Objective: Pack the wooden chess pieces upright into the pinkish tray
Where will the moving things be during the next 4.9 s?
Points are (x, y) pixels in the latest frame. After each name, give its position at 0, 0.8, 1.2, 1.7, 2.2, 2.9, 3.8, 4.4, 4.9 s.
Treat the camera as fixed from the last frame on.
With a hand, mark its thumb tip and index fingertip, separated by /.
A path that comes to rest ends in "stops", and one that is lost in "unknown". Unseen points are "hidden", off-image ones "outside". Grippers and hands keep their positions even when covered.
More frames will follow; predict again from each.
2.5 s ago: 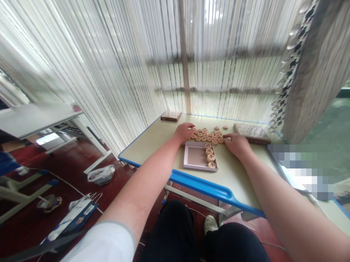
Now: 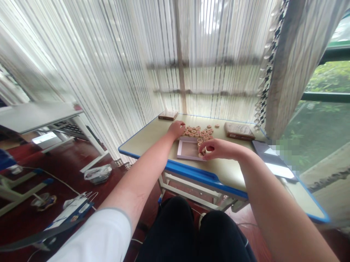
left hand: (185, 126)/(185, 125) (186, 127)/(186, 127) (186, 126)/(186, 126) (188, 127)/(191, 127) (187, 127)/(189, 128) (188, 124)/(191, 122) (194, 128)/(195, 127) (193, 126)/(194, 125) (193, 123)/(193, 121)
right hand: (204, 158)/(201, 155) (204, 156)/(199, 153) (204, 156)/(200, 154) (204, 137)/(202, 136) (205, 133)/(204, 132) (207, 134)/(206, 130) (207, 134)/(206, 131) (207, 133)/(204, 134) (208, 132)/(205, 131)

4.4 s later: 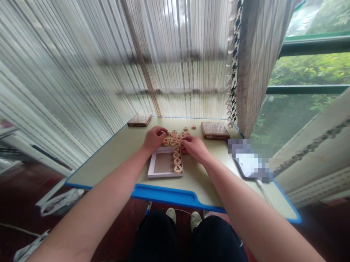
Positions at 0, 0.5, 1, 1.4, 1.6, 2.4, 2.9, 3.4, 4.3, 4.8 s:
round wooden chess piece: (162, 134) (164, 130) (167, 139) (166, 142) (166, 143) (168, 149) (171, 148) stops
left hand: (165, 134)/(167, 132) (165, 130)/(166, 128) (167, 139)/(169, 138) (167, 145)/(169, 144) (166, 144)/(168, 144) (167, 152)/(167, 148) (172, 151)/(170, 148) (171, 152)/(170, 148) (161, 135)/(166, 134) (169, 137)/(169, 141)
right hand: (181, 141)/(179, 142) (182, 139)/(179, 138) (184, 138)/(182, 133) (184, 138)/(182, 135) (184, 138)/(182, 135) (185, 138)/(183, 133) (181, 141)/(178, 139) (178, 146)/(175, 145) (185, 141)/(183, 138) (191, 140)/(189, 138)

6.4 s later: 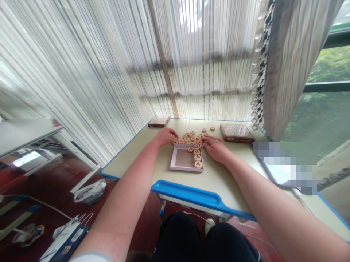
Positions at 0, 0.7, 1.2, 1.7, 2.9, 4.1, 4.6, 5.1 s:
round wooden chess piece: (176, 140) (174, 137) (177, 134) (186, 143) (190, 146) (189, 146) (186, 148) (184, 150)
left hand: (174, 139)/(177, 138) (172, 139)/(178, 138) (181, 138)/(181, 134) (191, 149)/(191, 143) (191, 151)/(192, 145) (191, 151)/(192, 146) (189, 144)/(190, 140) (184, 139)/(183, 139)
right hand: (205, 142)/(202, 138) (204, 143)/(202, 139) (204, 143)/(202, 139) (203, 143)/(202, 139) (205, 139)/(205, 131) (200, 145)/(197, 145) (204, 140)/(201, 134) (205, 138)/(202, 138)

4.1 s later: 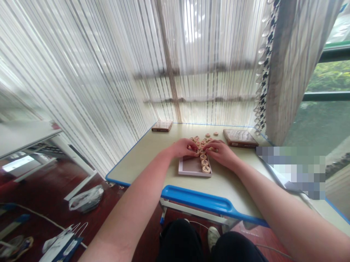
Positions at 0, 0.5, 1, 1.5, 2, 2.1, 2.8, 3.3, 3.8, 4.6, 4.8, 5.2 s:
round wooden chess piece: hidden hidden hidden (218, 143) (211, 149) (211, 149) (213, 149) (213, 149) (216, 145) (217, 148) (217, 149) (218, 151)
left hand: (198, 156)/(198, 151) (196, 149)/(197, 145) (191, 144)/(189, 144) (192, 156)/(193, 153) (196, 154)/(196, 150) (196, 154)/(196, 150) (198, 155)/(196, 151) (196, 155)/(197, 152) stops
right hand: (207, 150)/(204, 150) (211, 145)/(207, 139) (211, 143)/(208, 143) (215, 143)/(211, 143) (204, 150)/(201, 151) (204, 151)/(201, 151) (207, 150)/(202, 151) (206, 150)/(203, 150) (211, 145)/(207, 143) (213, 145)/(214, 143) (213, 145)/(215, 144) (215, 142)/(216, 139)

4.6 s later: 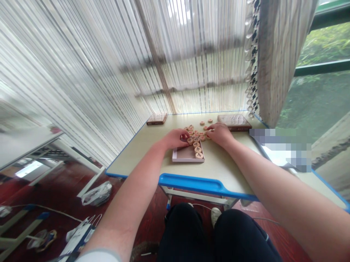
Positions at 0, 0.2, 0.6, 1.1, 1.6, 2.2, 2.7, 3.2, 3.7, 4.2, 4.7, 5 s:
round wooden chess piece: hidden (206, 129) (207, 129) (192, 129) (193, 128) (192, 131) (183, 145) (184, 147) (186, 148) (190, 148) stops
round wooden chess piece: hidden hidden hidden hidden hidden hidden (206, 129) (206, 129) (206, 129) (206, 128) (196, 137) (194, 144)
left hand: (189, 145)/(190, 139) (190, 145)/(189, 139) (188, 145)/(190, 139) (193, 134)/(191, 130) (192, 133)/(193, 127) (191, 132)/(192, 129) (184, 147)/(184, 143) (184, 149)/(184, 145) (186, 151)/(185, 148) (189, 149)/(189, 149) stops
right hand: (206, 132)/(207, 130) (206, 132)/(209, 131) (207, 129)/(209, 126) (194, 130)/(195, 128) (193, 133)/(194, 127) (195, 130)/(194, 128) (206, 124)/(205, 123) (210, 120)/(209, 117) (209, 121)/(207, 118) (207, 123)/(204, 122) (196, 136)/(194, 135) (196, 144)/(193, 144)

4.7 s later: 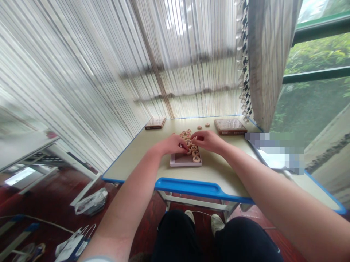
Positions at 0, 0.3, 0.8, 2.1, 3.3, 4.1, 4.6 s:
round wooden chess piece: (193, 140) (191, 148) (191, 150) (188, 151) stops
round wooden chess piece: hidden hidden hidden (197, 135) (192, 138) (191, 137) (190, 147)
left hand: (187, 153)/(189, 151) (188, 153)/(189, 151) (189, 153)/(188, 151) (183, 128)/(185, 133) (187, 135)/(185, 121) (185, 128)/(190, 125) (181, 129)/(180, 132)
right hand: (194, 140)/(191, 139) (193, 148)/(190, 148) (195, 147)/(190, 148) (198, 137)/(195, 134) (192, 141)/(189, 135) (191, 139)/(190, 135) (187, 150)/(188, 148)

